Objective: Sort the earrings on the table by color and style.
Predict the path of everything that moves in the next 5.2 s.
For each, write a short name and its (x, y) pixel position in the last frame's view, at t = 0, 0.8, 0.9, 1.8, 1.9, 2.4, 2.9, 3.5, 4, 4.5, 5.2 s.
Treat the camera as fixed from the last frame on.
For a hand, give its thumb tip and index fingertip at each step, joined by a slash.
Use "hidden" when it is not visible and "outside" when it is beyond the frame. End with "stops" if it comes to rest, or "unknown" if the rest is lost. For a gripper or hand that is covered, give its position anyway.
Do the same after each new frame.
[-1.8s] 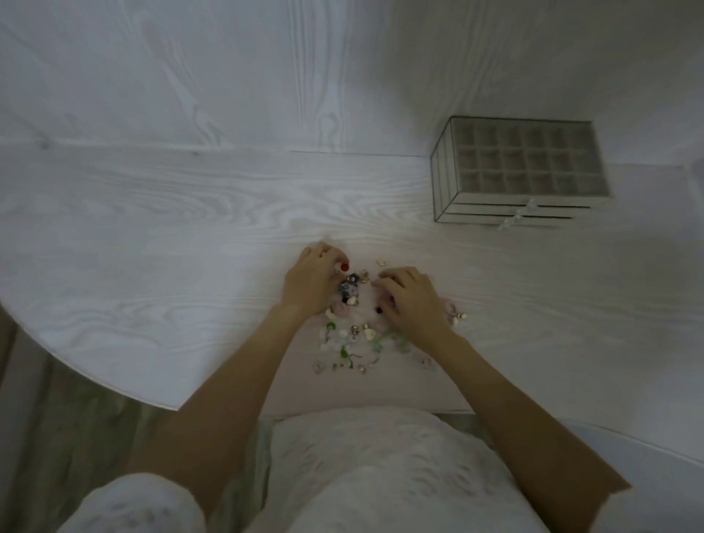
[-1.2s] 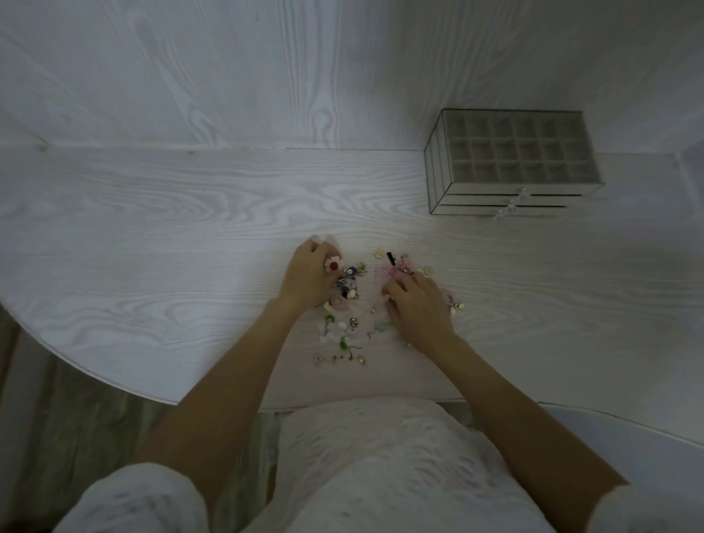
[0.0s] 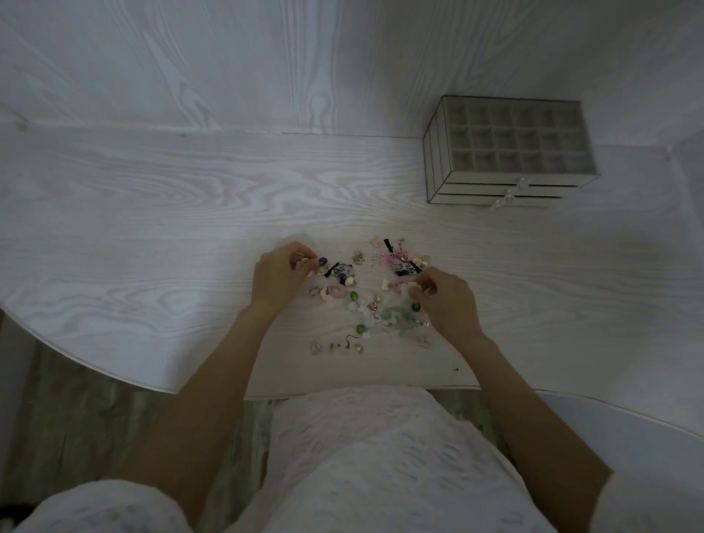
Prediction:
white flower earring with red center and blue bead: (311, 262) (279, 219) (280, 222) (263, 228) stops
plain white flower earring with blue bead: hidden (322, 212) (315, 217) (283, 211) stops
pale pink oval earring with cream heart: (336, 292) hidden hidden hidden hidden hidden hidden (323, 209) (340, 196) (317, 225) (319, 221)
pale pink oval earring with cream heart: (397, 287) hidden hidden hidden hidden hidden (390, 287) (352, 218) (347, 212) (330, 225) (329, 227)
left hand: (316, 260)/(314, 257) (277, 236)/(278, 211) (281, 233)/(278, 212) (328, 269)/(333, 253) (341, 287)/(348, 273) (334, 306)/(334, 288) (343, 282)/(339, 275) (327, 205)/(321, 210) (326, 221)/(340, 186) (311, 234)/(315, 213) (390, 266)/(395, 248)
right hand: (413, 284)/(417, 283) (325, 221)/(324, 197) (313, 225)/(312, 204) (382, 260)/(372, 250) (407, 278)/(400, 271) (404, 295)/(404, 286) (403, 295)/(398, 291) (355, 216)/(357, 222) (352, 217)/(348, 210) (329, 227)/(333, 215) (437, 298)/(452, 284)

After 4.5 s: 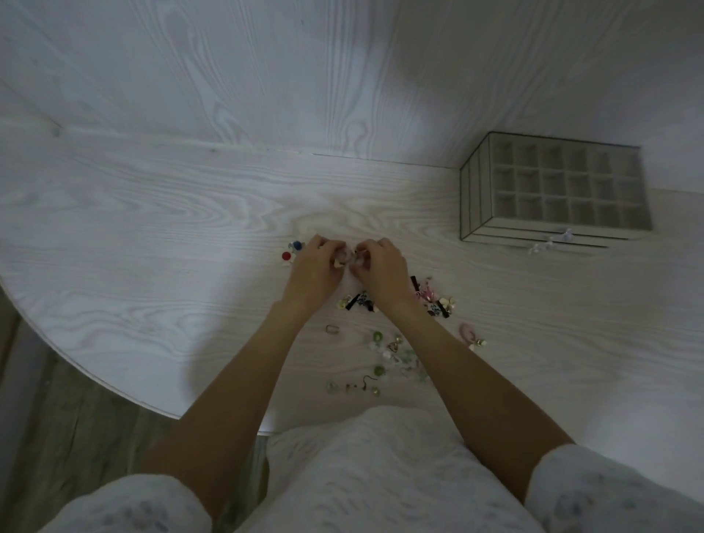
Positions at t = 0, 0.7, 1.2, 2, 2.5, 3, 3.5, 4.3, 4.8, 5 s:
pale pink oval earring with cream heart: hidden hidden hidden hidden hidden hidden hidden (380, 276) (390, 266) (395, 250)
pale pink oval earring with cream heart: (468, 333) (471, 335) (457, 347) (461, 345) (440, 346) (438, 329) (444, 324) (421, 263) stops
black ribbon earring with checked charm: (360, 300) (360, 300) (360, 300) (360, 300) (360, 300) (358, 310) (357, 330) stops
bright pink beaded earring: hidden hidden (399, 321) (384, 332) stops
bright pink beaded earring: (425, 293) (420, 300) (408, 320) stops
left hand: (335, 265)/(342, 243) (417, 310)/(423, 290) (393, 334)/(400, 313) (378, 347)/(381, 325) (348, 349)/(344, 330) (363, 324)/(357, 306) (359, 317)/(367, 319) (384, 274)/(382, 275) (392, 262)/(391, 258) (393, 251)/(400, 242)
right hand: (356, 259)/(360, 247) (463, 345)/(479, 332) (462, 344)/(464, 333) (454, 345)/(453, 338) (444, 338)/(439, 339) (436, 337)/(431, 328) (442, 321)/(441, 322) (419, 254)/(414, 252) (420, 259)/(421, 242) (424, 267)/(425, 243)

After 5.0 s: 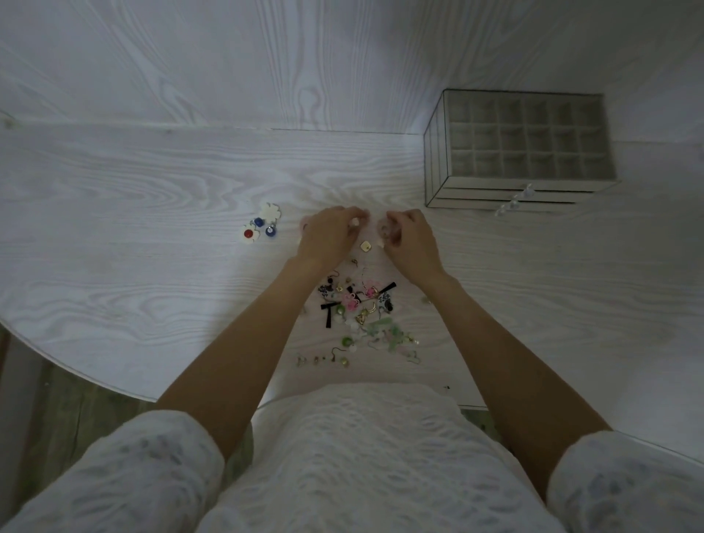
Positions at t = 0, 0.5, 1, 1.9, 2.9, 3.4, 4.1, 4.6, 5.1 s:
pale pink oval earring with cream heart: (385, 229) (369, 218) stops
black ribbon earring with checked charm: (329, 307) (329, 307) (329, 307) (328, 300) (394, 214) (402, 226) stops
black ribbon earring with checked charm: (385, 298) (385, 298) (385, 298) (394, 304) (434, 232) (427, 237) (418, 232) (411, 234) (411, 234)
left hand: (356, 221)/(364, 212) (348, 222)/(353, 210) (327, 288)/(327, 275) (334, 299)/(326, 282) (406, 216)/(403, 218) (384, 231)/(394, 211) (401, 227)/(401, 218) (364, 265)/(366, 251) (336, 308)/(330, 291)
right hand: (389, 236)/(389, 212) (370, 229)/(371, 205) (384, 303)/(384, 284) (395, 309)/(401, 299) (433, 226)/(429, 223) (434, 247)/(443, 221) (429, 240)/(422, 215) (423, 272)/(415, 255) (396, 292)/(390, 281)

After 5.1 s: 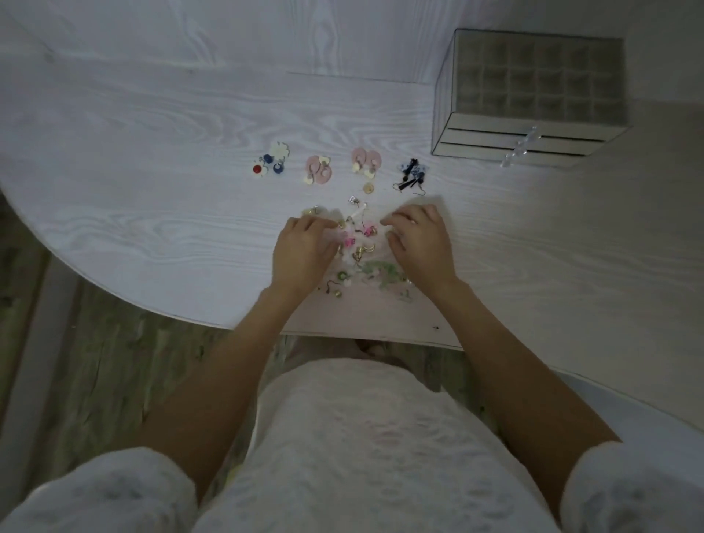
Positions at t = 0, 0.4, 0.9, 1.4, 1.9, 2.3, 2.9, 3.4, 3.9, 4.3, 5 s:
bright pink beaded earring: (349, 242) (352, 238) (353, 236) (351, 233) (313, 216) (251, 206) (279, 214) (281, 219) (255, 207) (256, 211) (241, 202)
bright pink beaded earring: (370, 231) (368, 230) (391, 224) (388, 217) (348, 216) (282, 201) (287, 214) (280, 212) (274, 210) (269, 208) (247, 201)
left hand: (333, 242)/(329, 227) (356, 242)/(349, 228) (356, 236)/(346, 233) (346, 227)/(346, 226) (315, 214)/(309, 219) (253, 200)/(252, 204) (275, 209)/(279, 201) (279, 214)/(282, 210) (241, 199)/(240, 193) (243, 210)/(246, 204) (228, 210)/(234, 194)
right hand: (392, 230)/(388, 220) (370, 228)/(372, 220) (395, 218)/(397, 221) (392, 215)/(392, 216) (356, 210)/(358, 212) (286, 194)/(286, 197) (285, 211)/(290, 208) (333, 223)/(329, 223) (268, 211)/(271, 197) (277, 201)/(279, 203) (256, 211)/(252, 201)

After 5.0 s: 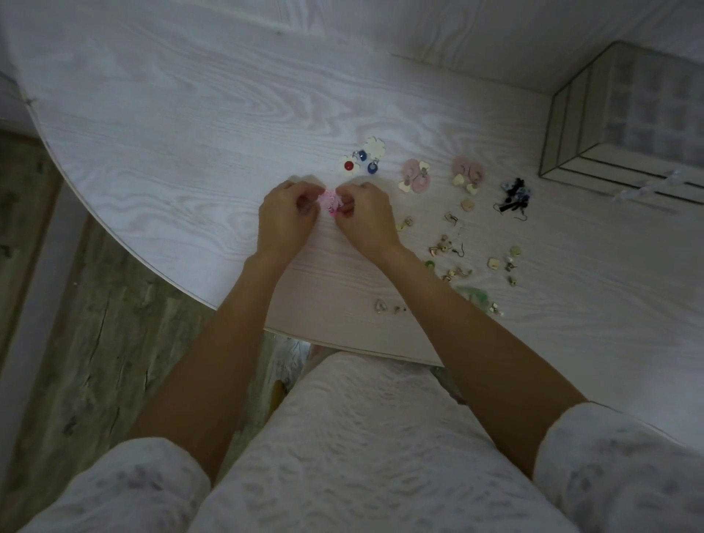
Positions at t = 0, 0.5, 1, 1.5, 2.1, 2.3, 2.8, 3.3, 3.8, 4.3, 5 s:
flat gold stud earring: (466, 204) (466, 204) (466, 204) (466, 204) (501, 225) (513, 231) (541, 248) (540, 255) stops
flat gold stud earring: (494, 263) (494, 263) (494, 263) (494, 263) (519, 257) (528, 256) (548, 251) stops
left hand: (312, 209)/(321, 191) (385, 238)/(380, 219) (395, 236)/(392, 233) (448, 221)/(456, 205) (471, 233)/(468, 229) (492, 227)/(485, 225) (539, 251)/(544, 234) (489, 261)/(504, 236) (478, 284)/(486, 272) (487, 292)/(490, 270) (469, 269)/(467, 261)
right hand: (343, 213)/(339, 201) (450, 249)/(443, 235) (451, 259)/(442, 246) (504, 271)/(499, 259) (503, 245)/(504, 245) (540, 237)/(538, 236) (548, 258)/(550, 244) (537, 288)/(544, 271) (509, 293)/(512, 286) (507, 299)/(515, 282) (504, 291)/(504, 287)

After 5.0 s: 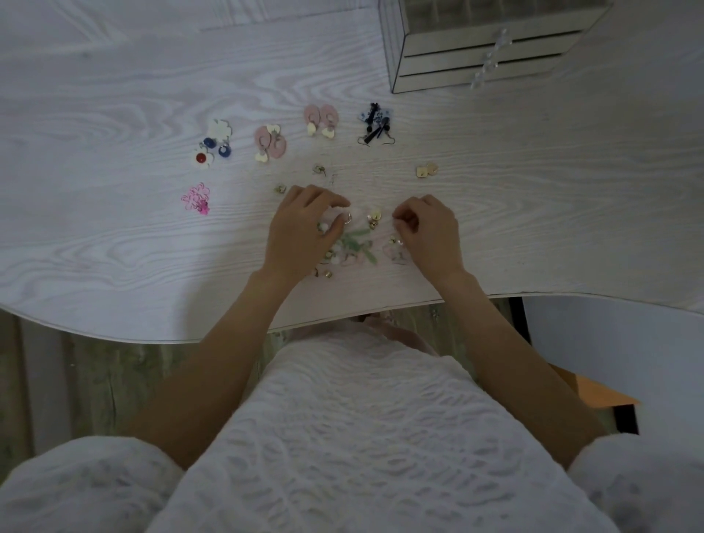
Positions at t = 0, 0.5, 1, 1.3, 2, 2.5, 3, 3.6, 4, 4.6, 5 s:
small silver crystal earring: (280, 189) (280, 189) (280, 189) (274, 191) (260, 195) (250, 198) (240, 194) (243, 191) stops
small silver crystal earring: (319, 169) (319, 169) (319, 169) (319, 169) (284, 184) (258, 195) stops
pale green dangling earring: (362, 244) (362, 244) (362, 244) (362, 244) (362, 244) (362, 244) (362, 244) (362, 244) (362, 243) (383, 210) (390, 213)
pale green dangling earring: (350, 244) (350, 244) (350, 244) (350, 244) (350, 244) (350, 244) (350, 244) (350, 244) (358, 246) (371, 249) (361, 237)
left hand: (343, 212)/(342, 205) (392, 237)/(393, 231) (368, 227)/(370, 219) (298, 179)/(292, 150) (264, 188)/(266, 183) (240, 205)/(240, 196) (234, 195)/(232, 196) (279, 208)/(278, 195) (348, 211)/(347, 203) (363, 243)/(367, 235) (366, 239)/(365, 235)
right hand: (398, 220)/(396, 216) (426, 227)/(424, 221) (395, 236)/(393, 227) (387, 237)/(390, 232) (319, 158)/(318, 156) (265, 185)/(261, 184) (259, 187)/(261, 184) (359, 194)/(351, 186) (371, 234)/(371, 228) (392, 213)/(395, 211) (403, 219)/(408, 218)

